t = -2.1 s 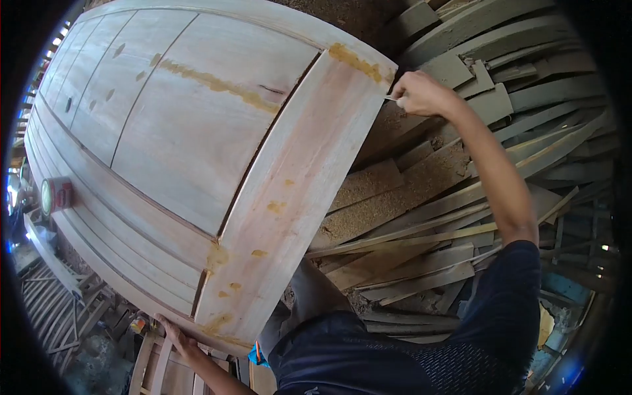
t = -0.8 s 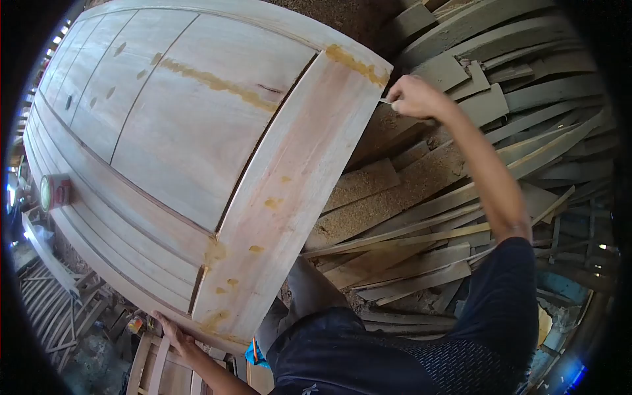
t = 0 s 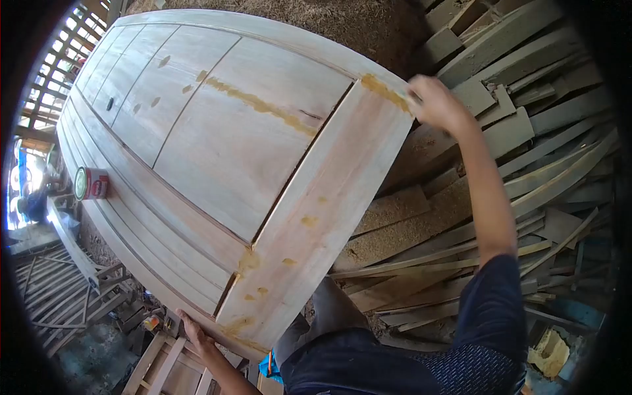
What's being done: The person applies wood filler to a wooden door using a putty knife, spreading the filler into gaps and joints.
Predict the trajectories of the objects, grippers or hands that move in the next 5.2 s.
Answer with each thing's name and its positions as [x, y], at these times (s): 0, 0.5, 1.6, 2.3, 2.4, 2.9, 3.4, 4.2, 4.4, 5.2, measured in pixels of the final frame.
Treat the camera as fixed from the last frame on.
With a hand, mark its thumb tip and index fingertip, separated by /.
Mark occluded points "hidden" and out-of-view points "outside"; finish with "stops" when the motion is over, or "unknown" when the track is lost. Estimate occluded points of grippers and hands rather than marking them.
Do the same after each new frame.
wooden-handled putty knife: [414, 97] [414, 94] [429, 103] [425, 108] [416, 119] [423, 122] [368, 240] [217, 383] [222, 378] [78, 263]
left hand: [177, 310]/[190, 301] [178, 309]/[190, 301] [176, 310]/[186, 306] [176, 310]/[187, 305] [175, 310]/[186, 305] [178, 310]/[190, 302] [177, 309]/[189, 297] [224, 378]/[229, 372] [212, 374]/[219, 372] [135, 342]/[140, 340]
right hand: [414, 103]/[412, 98] [431, 97]/[420, 97] [430, 112]/[427, 106] [431, 114]/[424, 109] [420, 128]/[415, 122] [430, 126]/[426, 124] [364, 246]/[349, 231] [210, 386]/[201, 371] [212, 378]/[208, 366] [69, 255]/[71, 248]

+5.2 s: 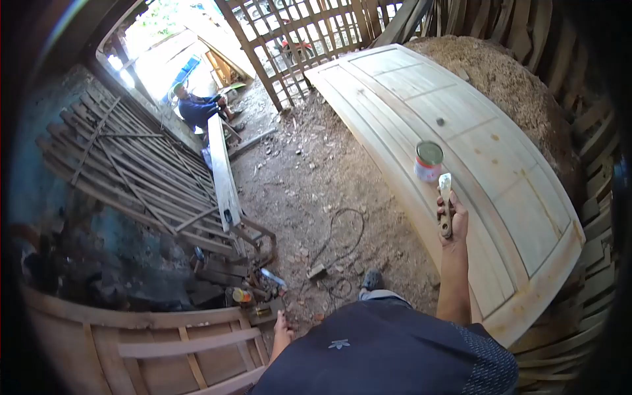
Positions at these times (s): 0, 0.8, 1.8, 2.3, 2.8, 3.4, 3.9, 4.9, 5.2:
wooden-handled putty knife: [445, 204] [447, 170] [432, 116] [349, 79] [370, 92] [419, 105] [448, 125] [409, 134] [410, 128]
red and white wood filler can: [428, 163] [429, 157] [408, 141] [386, 127] [386, 127] [403, 136] [410, 143] [406, 137] [406, 137]
round metal can lid: [430, 153] [430, 148] [409, 134] [394, 124] [394, 124] [405, 132] [415, 143] [346, 122] [347, 116]
left hand: [280, 309]/[286, 312] [423, 158]/[441, 135] [408, 153]/[414, 129] [298, 125]/[278, 139] [315, 124]/[297, 127] [414, 160]/[433, 134] [402, 153]/[420, 137] [348, 112]/[350, 119] [350, 106]/[351, 112]
right hand: [453, 191]/[443, 188] [457, 161]/[457, 162] [433, 106]/[429, 113] [345, 74]/[343, 72] [365, 82]/[363, 85] [413, 90]/[413, 90] [450, 117]/[450, 120] [415, 134]/[415, 136] [414, 125]/[415, 132]

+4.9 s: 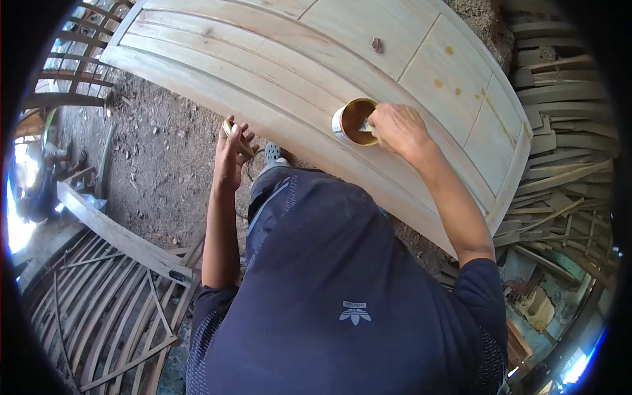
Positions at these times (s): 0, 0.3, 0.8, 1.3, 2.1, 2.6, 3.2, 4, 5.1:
wooden-handled putty knife: [370, 126] [382, 130] [382, 133] [389, 131] [433, 140] [481, 182] [481, 203] [476, 217] [384, 159]
red and white wood filler can: [357, 122] [357, 122] [357, 122] [357, 122] [369, 129] [416, 162] [421, 165] [422, 46] [416, 49]
round metal can lid: [238, 139] [236, 132] [252, 127] [288, 124] [377, 126] [426, 164] [432, 167] [434, 44] [427, 42]
left hand: [234, 126]/[233, 117] [234, 117]/[231, 108] [255, 115]/[246, 105] [311, 126]/[291, 100] [367, 148]/[386, 105] [411, 183]/[442, 161] [418, 181]/[446, 159] [437, 65]/[435, 30] [265, 145]/[245, 129]
right hand: [385, 128]/[383, 128] [392, 129]/[392, 136] [395, 139]/[388, 129] [397, 140]/[393, 131] [440, 141]/[434, 127] [488, 187]/[487, 169] [489, 207]/[488, 191] [485, 221]/[483, 209] [390, 156]/[378, 149]

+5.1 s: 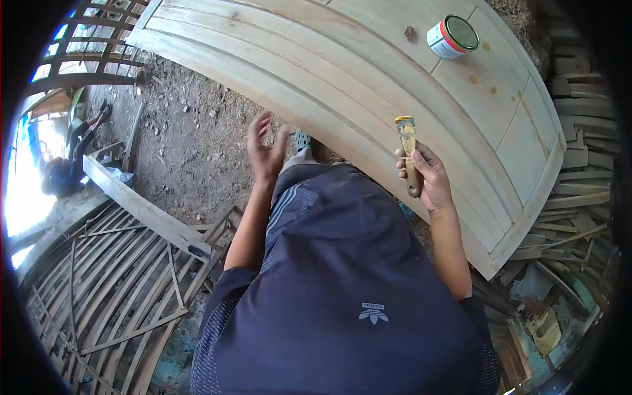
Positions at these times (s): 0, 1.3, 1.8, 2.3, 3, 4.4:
wooden-handled putty knife: [410, 154] [258, 30] [237, 17] [234, 16] [236, 8] [243, 17]
left hand: [287, 129]/[268, 112] [194, 81]/[190, 79] [166, 79]/[171, 80] [166, 72]/[175, 72] stops
right hand: [416, 151]/[405, 143] [259, 30]/[258, 26] [243, 23]/[236, 17] [238, 18]/[238, 18] [242, 11]/[240, 12] [248, 16]/[248, 17]

